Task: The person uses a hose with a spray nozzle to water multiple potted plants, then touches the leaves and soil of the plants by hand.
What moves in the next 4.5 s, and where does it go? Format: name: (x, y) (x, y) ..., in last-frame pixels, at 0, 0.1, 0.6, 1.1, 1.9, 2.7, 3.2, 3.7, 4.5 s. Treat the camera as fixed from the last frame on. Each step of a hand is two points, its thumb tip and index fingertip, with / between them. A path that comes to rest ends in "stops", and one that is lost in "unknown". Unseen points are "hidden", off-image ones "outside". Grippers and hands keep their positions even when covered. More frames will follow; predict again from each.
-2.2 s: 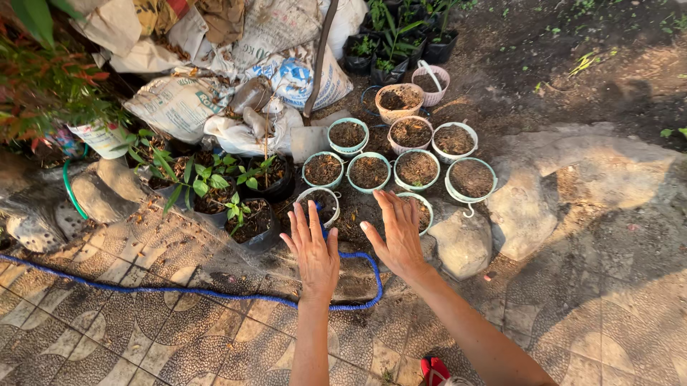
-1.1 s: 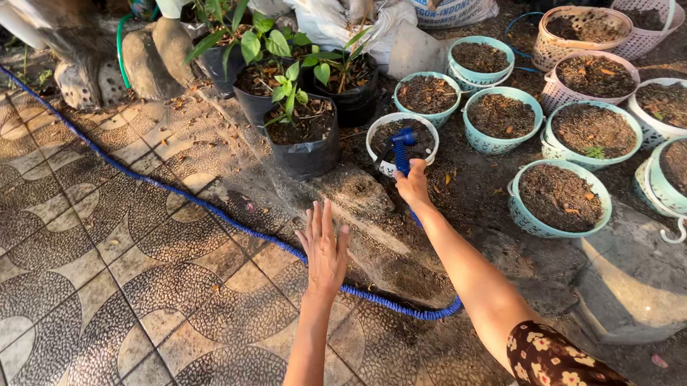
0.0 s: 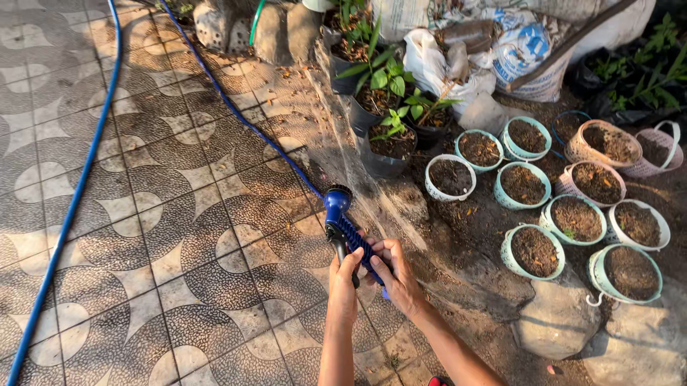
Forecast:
blue spray nozzle with hose: (342, 220) (330, 213) (249, 173) (151, 115) outside outside outside outside outside
left hand: (356, 253)/(359, 237) (348, 249)/(351, 230) (268, 218)/(278, 201) (154, 163)/(181, 145) outside outside outside outside outside
right hand: (374, 257)/(375, 251) (363, 255)/(367, 246) (290, 233)/(302, 220) (195, 183)/(207, 176) outside/(17, 79) outside outside outside outside

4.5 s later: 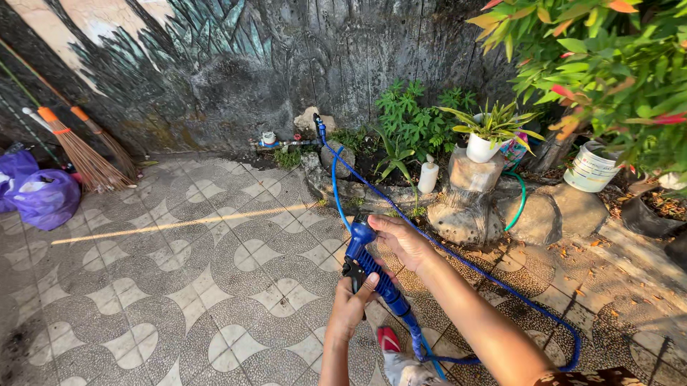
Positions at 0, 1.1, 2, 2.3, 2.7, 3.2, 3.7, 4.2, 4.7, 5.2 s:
blue spray nozzle with hose: (360, 247) (291, 148) (297, 139) (307, 137) (311, 139) stops
left hand: (376, 275)/(379, 267) (299, 159)/(302, 165) (302, 147)/(303, 153) (311, 144)/(312, 146) (315, 144)/(317, 146) stops
right hand: (374, 220)/(367, 225) (319, 136)/(319, 144) (322, 134)/(323, 140) (329, 132)/(330, 137) (333, 135)/(340, 142) (336, 139)/(339, 146) (339, 146)/(345, 150) (341, 143)/(344, 141) stops

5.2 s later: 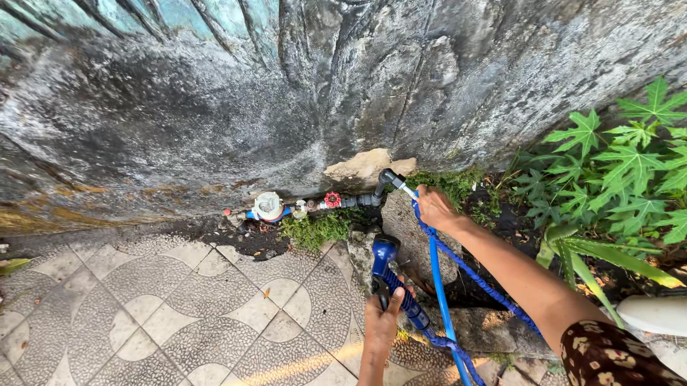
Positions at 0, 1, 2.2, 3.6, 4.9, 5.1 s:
blue spray nozzle with hose: (383, 263) (481, 314) outside outside outside outside
left hand: (402, 288)/(402, 279) (503, 368)/(493, 365) outside outside outside outside
right hand: (423, 203)/(425, 196) (527, 369)/(522, 331) outside outside outside outside

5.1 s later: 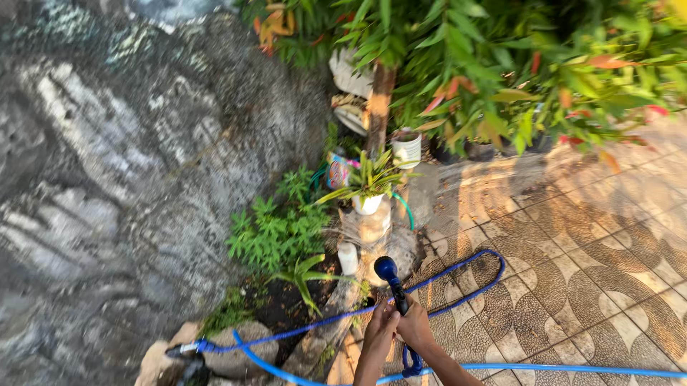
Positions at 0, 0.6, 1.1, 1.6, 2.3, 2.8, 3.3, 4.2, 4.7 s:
blue spray nozzle with hose: (392, 279) (411, 251) (404, 253) (400, 254) (403, 254) (403, 250) (397, 246) (500, 221) (530, 197)
left hand: (395, 314)/(387, 301) (415, 287)/(400, 271) (351, 262)/(338, 239) (350, 227)/(315, 205) (388, 237)/(357, 241) (420, 270)/(414, 271) (414, 261)/(414, 263) (510, 240)/(503, 237) (543, 218)/(534, 220)
right hand: (388, 306)/(397, 305) (404, 275)/(414, 279) (397, 276)/(407, 276) (394, 278)/(404, 281) (400, 277)/(409, 278) (400, 276)/(409, 277) (398, 272)/(406, 274) (501, 263)/(499, 244) (537, 229)/(539, 226)

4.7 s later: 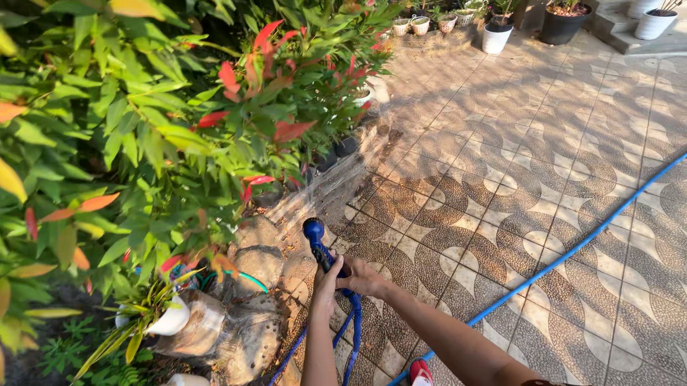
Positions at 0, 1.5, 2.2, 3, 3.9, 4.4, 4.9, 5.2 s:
blue spray nozzle with hose: (318, 242) (351, 159) (370, 129) (375, 108) (398, 83) (378, 85) (365, 86) (363, 87)
left hand: (339, 258)/(338, 257) (371, 167)/(372, 174) (387, 135)/(386, 142) (391, 119)/(388, 126) (418, 82)/(411, 88) (395, 86)/(393, 95) (380, 83)/(380, 90) (377, 85)/(378, 91)
right hand: (330, 285)/(336, 274) (374, 173)/(372, 160) (393, 140)/(388, 129) (398, 114)/(392, 108) (418, 93)/(413, 89) (400, 90)/(395, 87) (388, 72)/(377, 75) (369, 69)/(365, 73)

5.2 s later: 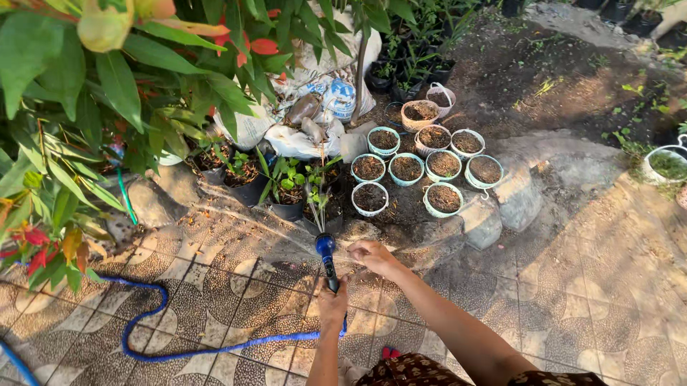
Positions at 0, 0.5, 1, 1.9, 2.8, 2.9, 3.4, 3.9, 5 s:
blue spray nozzle with hose: (327, 257) (332, 263) (327, 270) (326, 269) (322, 269) (323, 269) (321, 269) (322, 270) (326, 270)
left hand: (344, 279)/(340, 285) (349, 284)/(344, 289) (347, 290)/(342, 293) (350, 296)/(348, 301) (341, 292)/(337, 293) (341, 292)/(338, 293) (340, 292)/(337, 293) (340, 294)/(338, 295) (345, 296)/(337, 297)
right hand: (355, 254)/(350, 251) (336, 235)/(340, 256) (323, 243)/(322, 258) (316, 242)/(313, 256) (309, 241)/(314, 257) (310, 240)/(314, 256) (309, 239)/(310, 257) (312, 243)/(314, 259) (314, 241)/(316, 255)

